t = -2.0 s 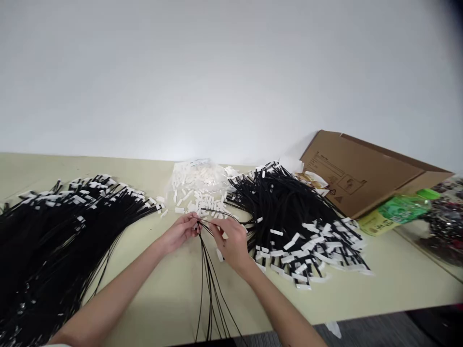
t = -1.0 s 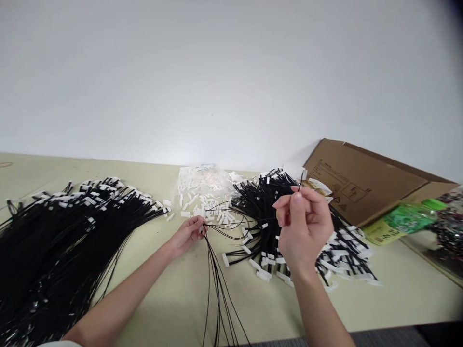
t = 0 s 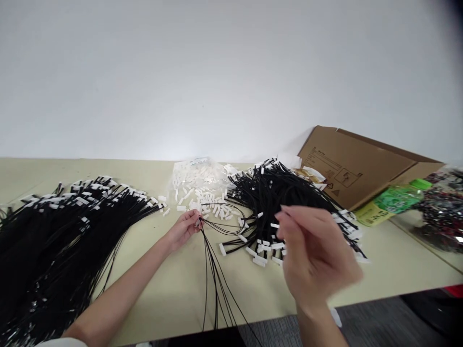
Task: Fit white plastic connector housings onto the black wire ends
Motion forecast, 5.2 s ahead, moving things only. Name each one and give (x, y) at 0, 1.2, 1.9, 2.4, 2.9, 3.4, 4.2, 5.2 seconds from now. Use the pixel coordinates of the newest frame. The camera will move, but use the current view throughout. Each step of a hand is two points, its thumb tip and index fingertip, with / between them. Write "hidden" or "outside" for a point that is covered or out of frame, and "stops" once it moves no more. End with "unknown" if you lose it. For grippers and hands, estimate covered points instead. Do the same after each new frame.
left hand: (201, 214)/(200, 218) (204, 215)/(202, 220) (206, 218)/(203, 224) (205, 217)/(203, 222) (192, 208)/(192, 209) (194, 208)/(194, 210) (200, 212)/(199, 218) (202, 216)/(200, 220)
right hand: (283, 218)/(283, 209) (211, 212)/(210, 217) (210, 215)/(205, 215) (211, 213)/(207, 214) (205, 230)/(199, 230) (204, 233)/(198, 232) (228, 206)/(223, 204) (216, 214)/(213, 215)

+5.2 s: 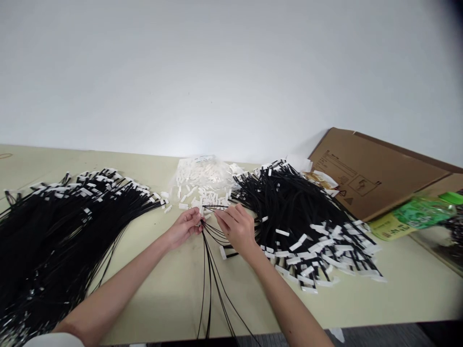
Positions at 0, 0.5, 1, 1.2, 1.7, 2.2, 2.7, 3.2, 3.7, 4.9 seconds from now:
white plastic connector housing: (201, 210) (200, 209) (203, 212) (206, 216) (206, 216) (207, 216) (207, 216) (207, 217) (206, 216) (209, 221)
left hand: (204, 215)/(202, 220) (203, 214)/(201, 218) (206, 217)/(202, 221) (207, 220)/(204, 225) (208, 221)/(205, 227) (208, 222)/(206, 226) (209, 222)/(207, 226) (208, 221)/(206, 225) (207, 219)/(204, 224) (208, 223)/(206, 230)
right hand: (218, 215)/(215, 216) (214, 219)/(215, 223) (215, 218)/(216, 221) (214, 219)/(215, 221) (214, 221)/(210, 224) stops

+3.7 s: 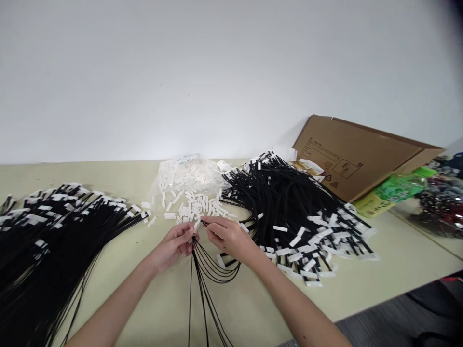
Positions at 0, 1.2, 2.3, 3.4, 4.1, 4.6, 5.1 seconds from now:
bunch of thin black wires: (196, 255) (196, 259) (196, 249) (200, 245) (200, 245) (202, 250) (201, 250)
white plastic connector housing: (197, 226) (200, 231) (188, 216) (190, 217) (191, 220) (198, 226) (199, 228)
left hand: (197, 230)/(196, 235) (200, 234)/(198, 242) (192, 222)/(192, 229) (193, 222)/(192, 227) (195, 223)/(194, 228) (200, 233)/(199, 238) (199, 230)/(198, 238)
right hand: (210, 232)/(207, 237) (209, 233)/(204, 237) (266, 186)/(260, 179) (212, 220)/(210, 229) (212, 223)/(210, 235) (206, 230)/(204, 236) (207, 229)/(203, 236)

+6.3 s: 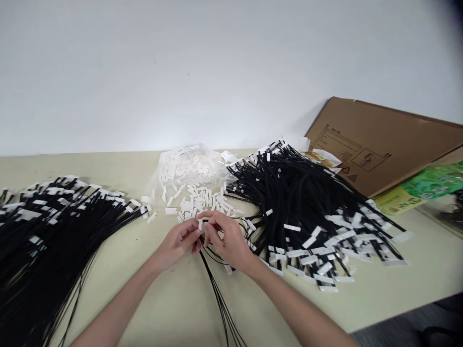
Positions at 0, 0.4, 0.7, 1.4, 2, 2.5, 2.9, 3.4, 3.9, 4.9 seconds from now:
bunch of thin black wires: (203, 255) (203, 256) (202, 254) (200, 256) (196, 261) (201, 260) (207, 267) (223, 271) (184, 285) (223, 274)
white plastic connector housing: (200, 225) (201, 226) (195, 219) (183, 216) (187, 219) (185, 217) (192, 219) (206, 232) (175, 246) (205, 231)
left hand: (204, 231)/(203, 239) (203, 231)/(203, 237) (199, 225)/(197, 232) (190, 224)/(187, 219) (195, 231)/(193, 220) (191, 224)/(189, 221) (199, 228)/(193, 231) (212, 241)/(209, 242) (177, 258)/(180, 254) (213, 241)/(209, 239)
right hand: (208, 226)/(209, 236) (208, 225)/(207, 235) (214, 218)/(206, 215) (205, 238)/(190, 239) (198, 246)/(193, 249) (238, 211)/(232, 223) (250, 212)/(237, 206) (227, 238)/(220, 236) (219, 263)/(205, 265) (233, 240)/(229, 243)

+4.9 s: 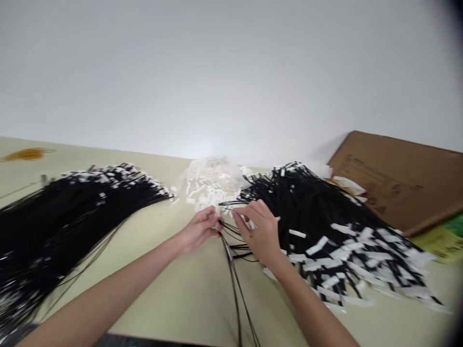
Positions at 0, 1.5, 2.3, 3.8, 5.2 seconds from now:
right hand: (238, 213)/(234, 217) (234, 219)/(235, 227) (233, 220)/(233, 227) (232, 220)/(232, 228) (220, 231)/(217, 233)

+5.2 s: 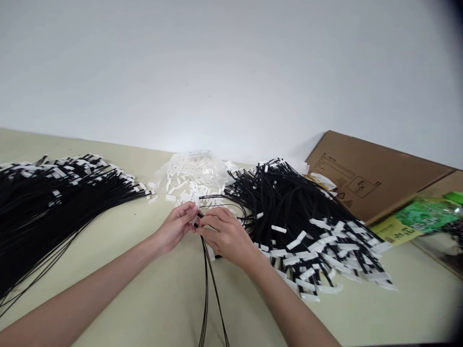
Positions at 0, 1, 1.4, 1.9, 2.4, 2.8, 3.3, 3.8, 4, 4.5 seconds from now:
right hand: (201, 232)/(197, 234) (257, 191)/(254, 181) (224, 206)/(222, 210) (223, 207)/(222, 211) (222, 206)/(224, 213) (223, 205)/(225, 213) (214, 214)/(212, 218) (213, 216)/(208, 213) (207, 224)/(199, 221) (204, 227)/(197, 229)

